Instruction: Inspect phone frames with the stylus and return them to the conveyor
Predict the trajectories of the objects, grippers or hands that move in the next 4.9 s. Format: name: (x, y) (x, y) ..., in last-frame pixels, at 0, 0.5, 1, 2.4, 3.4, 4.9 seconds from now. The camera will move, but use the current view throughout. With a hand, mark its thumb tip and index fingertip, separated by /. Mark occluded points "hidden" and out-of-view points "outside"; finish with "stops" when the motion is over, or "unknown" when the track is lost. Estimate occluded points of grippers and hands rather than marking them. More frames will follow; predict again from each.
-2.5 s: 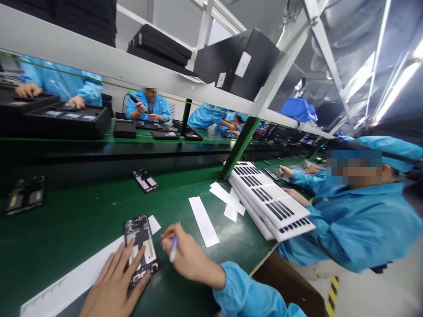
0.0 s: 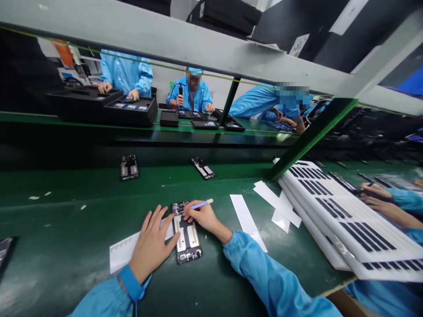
purple stylus: (200, 205) (197, 206) (157, 220) (187, 216) (218, 251) (214, 251)
left hand: (176, 233)/(174, 215) (176, 232)/(178, 213) (118, 230)/(121, 213) (126, 230)/(131, 218) (174, 278)/(186, 263) (178, 275)/(186, 261)
right hand: (183, 211)/(184, 210) (184, 210)/(184, 210) (139, 234)/(142, 233) (166, 220)/(168, 220) (200, 250)/(199, 251) (198, 253)/(198, 253)

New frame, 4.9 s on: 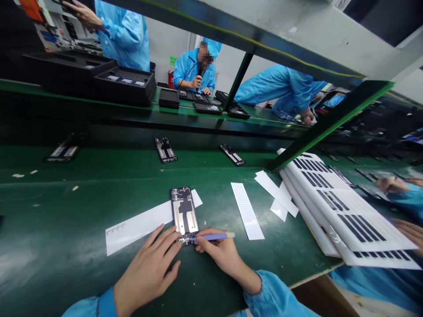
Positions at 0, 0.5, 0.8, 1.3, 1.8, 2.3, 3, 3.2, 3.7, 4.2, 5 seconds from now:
purple stylus: (214, 237) (214, 235) (226, 237) (197, 206) (228, 160) (214, 146) (193, 162) (201, 201) (276, 220) (278, 220) (280, 222)
black phone frame: (184, 215) (184, 215) (184, 215) (189, 205) (220, 157) (227, 149) (242, 151) stops
black phone frame: (165, 149) (165, 149) (165, 149) (165, 149) (165, 149) (165, 149) (179, 162) (190, 210) stops
left hand: (177, 258)/(185, 245) (175, 259)/(185, 244) (174, 258)/(181, 242) (159, 238)/(162, 228) (160, 240)/(167, 228) (159, 239)/(168, 230) (160, 240)/(168, 226) (171, 235)/(173, 217) (235, 244)/(243, 232) (251, 240)/(252, 225) (251, 239)/(253, 224)
right hand: (198, 238)/(197, 238) (198, 238)/(195, 238) (210, 221)/(204, 218) (192, 219)/(191, 200) (215, 163)/(225, 159) (208, 147)/(212, 146) (181, 169)/(192, 162) (187, 212)/(196, 201) (292, 203)/(269, 214) (265, 217)/(261, 218) (265, 218)/(260, 218)

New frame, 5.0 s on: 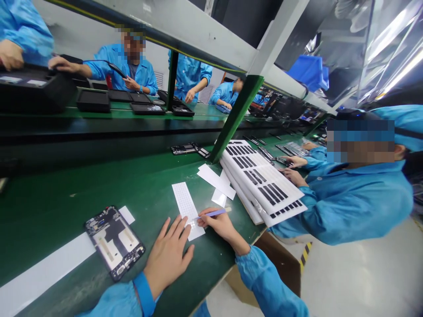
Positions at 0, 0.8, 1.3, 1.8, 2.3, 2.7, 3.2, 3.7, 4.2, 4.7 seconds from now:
purple stylus: (213, 214) (125, 209) (120, 213) (34, 261) (38, 261) (38, 263) (35, 264) (135, 219) (154, 231) (153, 225)
left hand: (190, 243)/(192, 226) (106, 256)/(92, 231) (105, 255)/(100, 232) outside outside unknown
right hand: (200, 215)/(199, 216) (105, 227)/(104, 225) (108, 221)/(108, 221) outside outside/(0, 297) (0, 299)/(0, 297) outside (115, 234)/(120, 230) (138, 250)/(141, 248) (135, 245)/(137, 243)

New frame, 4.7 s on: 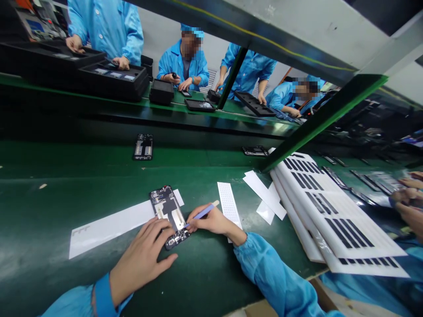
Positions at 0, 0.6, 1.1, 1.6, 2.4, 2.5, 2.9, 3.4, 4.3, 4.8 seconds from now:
purple stylus: (203, 213) (199, 218) (200, 218) (200, 219) (200, 219) (200, 219) (201, 219) (200, 220) (201, 222) (199, 223)
left hand: (172, 251)/(175, 234) (173, 253)/(174, 241) (173, 254)/(174, 242) (171, 253)/(178, 243) (171, 252)/(170, 247) (171, 252)/(170, 247) (171, 252)/(170, 247) (172, 252)/(174, 244) (172, 252)/(171, 246) (171, 252)/(170, 248)
right hand: (189, 224)/(187, 223) (185, 232)/(183, 229) (186, 232)/(184, 230) (185, 233)/(184, 230) (185, 231)/(186, 229) (185, 231)/(185, 229) (187, 231)/(185, 229) (186, 231)/(185, 230) (186, 235)/(184, 232) (185, 235)/(183, 233)

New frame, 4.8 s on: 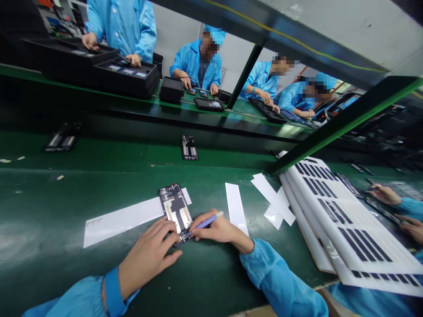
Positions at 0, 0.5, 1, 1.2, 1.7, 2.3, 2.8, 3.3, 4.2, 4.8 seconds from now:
purple stylus: (207, 222) (186, 209) (196, 141) (201, 145) (200, 206) (268, 228) (263, 226) (267, 228) (191, 189) (189, 190)
black phone frame: (176, 214) (172, 204) (193, 142) (194, 143) hidden hidden hidden hidden hidden hidden
black phone frame: (189, 147) (189, 147) (189, 147) (189, 147) (175, 215) stops
left hand: (178, 248)/(178, 244) (164, 241)/(166, 240) (164, 240)/(169, 239) (163, 240)/(169, 240) (168, 239)/(174, 229) (229, 249)/(237, 238) (236, 247)/(242, 229) (235, 245)/(242, 229) (170, 215)/(165, 197) (169, 214)/(169, 199)
right hand: (193, 233)/(191, 231) (172, 231)/(177, 209) (178, 146)/(192, 140) (189, 151)/(199, 143) (180, 217)/(191, 206) (256, 222)/(252, 224) (255, 219)/(249, 224) (256, 220)/(250, 223) (177, 191)/(179, 193) (178, 188)/(180, 193)

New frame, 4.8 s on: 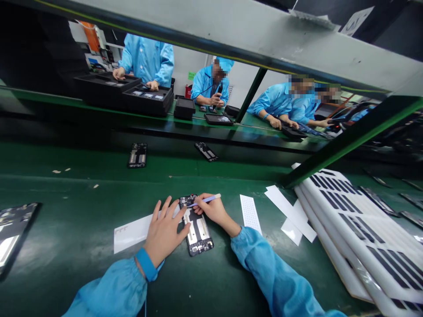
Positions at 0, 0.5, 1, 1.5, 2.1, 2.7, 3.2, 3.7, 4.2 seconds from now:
purple stylus: (206, 200) (190, 186) (153, 213) (150, 213) (202, 207) (226, 233) (226, 233) (226, 235) (225, 236)
left hand: (187, 222)/(187, 208) (163, 235)/(163, 217) (123, 241)/(125, 226) (123, 242)/(125, 227) (130, 244)/(135, 229) (190, 257)/(196, 250) (189, 257)/(199, 247) (190, 257)/(199, 248) (190, 258)/(195, 250)
right hand: (196, 197)/(196, 203) (191, 176)/(182, 185) (131, 223)/(135, 222) (132, 225)/(133, 224) (181, 215)/(182, 214) (211, 242)/(208, 241) (210, 243)/(208, 241) (209, 246)/(207, 240) (208, 246)/(206, 244)

